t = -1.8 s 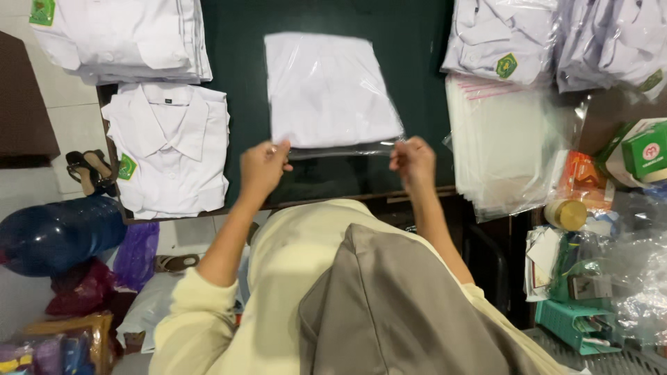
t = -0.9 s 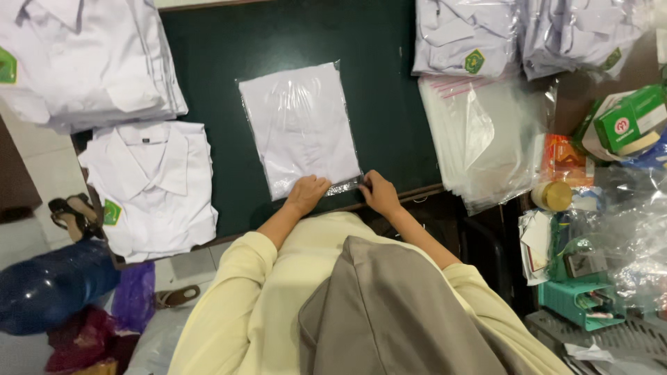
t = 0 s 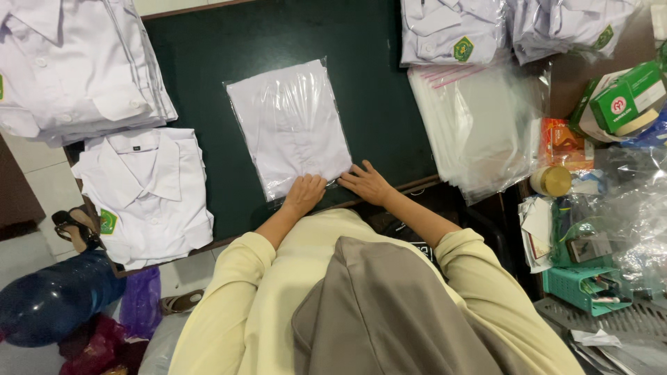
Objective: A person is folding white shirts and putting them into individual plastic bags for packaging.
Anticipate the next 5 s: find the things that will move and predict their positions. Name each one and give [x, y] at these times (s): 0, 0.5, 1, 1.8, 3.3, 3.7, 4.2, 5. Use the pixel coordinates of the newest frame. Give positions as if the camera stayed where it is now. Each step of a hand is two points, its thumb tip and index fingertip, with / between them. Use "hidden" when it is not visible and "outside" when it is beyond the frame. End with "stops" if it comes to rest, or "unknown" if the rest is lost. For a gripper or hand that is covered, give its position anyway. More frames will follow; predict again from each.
left hand: [328, 194]/[325, 188] [331, 199]/[325, 188] [330, 188]/[325, 187] [325, 181]/[319, 185] [292, 199]/[287, 197] [288, 195]/[279, 197] [283, 194]/[281, 190] [280, 193]/[277, 193]
right hand: [351, 187]/[339, 184] [342, 186]/[341, 183] [334, 177]/[340, 177] [341, 164]/[351, 162] [324, 191]/[320, 163] [323, 188]/[319, 163] [328, 187]/[320, 163] [331, 187]/[325, 159]

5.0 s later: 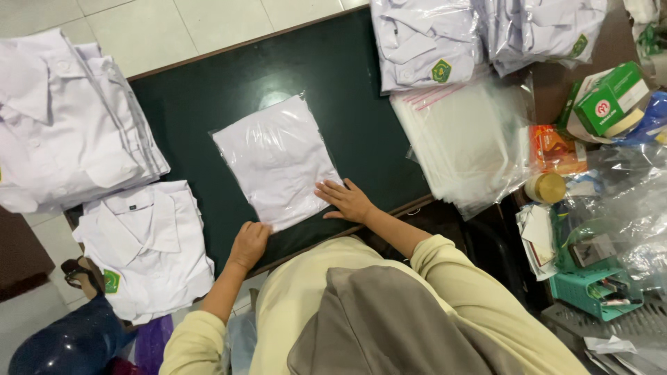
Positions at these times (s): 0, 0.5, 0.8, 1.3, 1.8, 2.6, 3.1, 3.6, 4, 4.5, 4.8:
white shirt packed in clear bag: [278, 161] [290, 149] [369, 47] [418, 29] [427, 56] stops
folded white shirt with green badge: [146, 248] [146, 248] [146, 248] [146, 248] [143, 255] [247, 230] [307, 200] [307, 197] [307, 195] [320, 186] [316, 183]
left hand: [273, 234]/[270, 234] [252, 249]/[254, 253] [255, 261]/[260, 263] [247, 280]/[255, 280] [182, 298]/[201, 304] [295, 261]/[308, 266] [265, 189]/[253, 195] [253, 180]/[258, 185] [269, 171]/[275, 171] [275, 187]/[278, 164] [320, 242]/[316, 211]
right hand: [322, 224]/[313, 198] [334, 162]/[330, 164] [436, 36]/[427, 38] [479, 57]/[479, 58] [467, 102]/[486, 95] [271, 225]/[274, 211] [339, 186]/[347, 177] [337, 167]/[339, 166] [339, 166]/[342, 165] [426, 143]/[431, 141] [468, 157]/[478, 156]

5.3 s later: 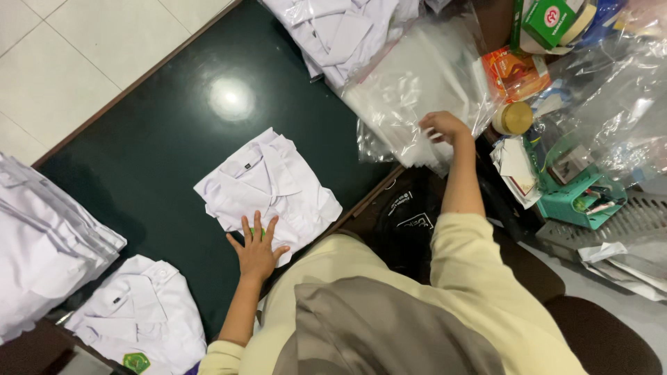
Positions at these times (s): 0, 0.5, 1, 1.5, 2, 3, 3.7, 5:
folded white shirt with green badge: [270, 196] [258, 218] [255, 222] [275, 207] [301, 198] [290, 210] [313, 190] [328, 191]
clear plastic bag: [409, 104] [267, 212] [160, 257] [178, 256] [179, 260] [179, 260] [197, 247] [197, 234]
left hand: [290, 253]/[277, 224] [263, 238]/[246, 211] [199, 294]/[202, 280] [219, 290]/[230, 277] [289, 237]/[281, 237] [291, 220]/[274, 221] [263, 308]/[248, 285] [252, 263]/[253, 250]
right hand: [420, 131]/[418, 130] [315, 239]/[327, 227] [257, 207]/[283, 165] [283, 196]/[294, 177] [307, 199]/[320, 161] [296, 261]/[296, 213] [307, 203]/[312, 171] [320, 202]/[326, 178]

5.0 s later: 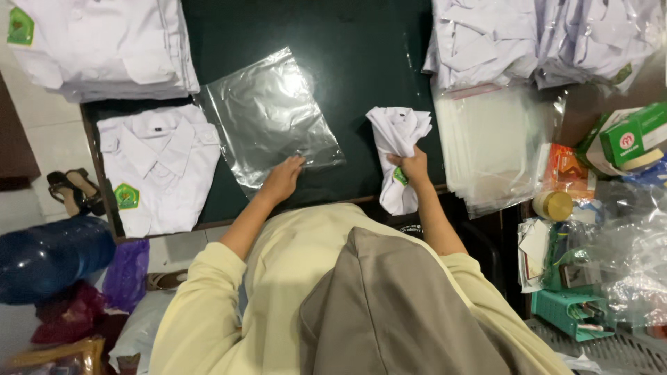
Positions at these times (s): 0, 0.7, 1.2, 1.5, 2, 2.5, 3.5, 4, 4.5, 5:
folded white shirt with green badge: [399, 154] [345, 175] [347, 167] [340, 155] [364, 136] [387, 135] [444, 127] [460, 124] [451, 115] [449, 119]
clear plastic bag: [273, 120] [278, 119] [291, 119] [317, 118] [362, 87] [399, 87] [457, 104] [463, 108] [463, 109] [465, 113]
left hand: [302, 171]/[306, 163] [306, 146]/[311, 138] [342, 168]/[350, 146] [372, 191]/[382, 179] [375, 168]/[381, 144] [401, 167]/[357, 107] [397, 221]/[395, 164] [374, 171]/[384, 163] [439, 205]/[452, 175] [429, 222]/[437, 175]
right hand: [387, 159]/[401, 145] [343, 194]/[343, 175] [359, 185]/[348, 167] [349, 178]/[349, 170] [361, 144]/[365, 136] [382, 148]/[388, 144] [396, 142]/[400, 138] [435, 169]/[436, 164] [444, 173]/[445, 167] [420, 134]/[421, 127]

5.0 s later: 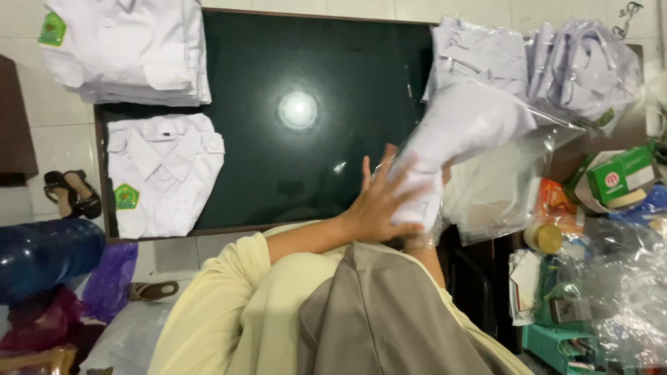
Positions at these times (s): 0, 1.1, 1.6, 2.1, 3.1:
folded white shirt with green badge: [443, 146] [322, 155] [333, 152] [326, 156] [318, 156]
clear plastic bag: [459, 141] [321, 143] [326, 140] [317, 147] [315, 150]
left hand: [422, 240]/[430, 195] [309, 184]/[315, 194] [319, 195]/[315, 196] [313, 188]/[308, 195] [320, 202]/[303, 193]
right hand: [416, 159]/[416, 153] [342, 152]/[358, 130] [342, 165]/[357, 144] [296, 188]/[287, 168] [323, 170]/[342, 142]

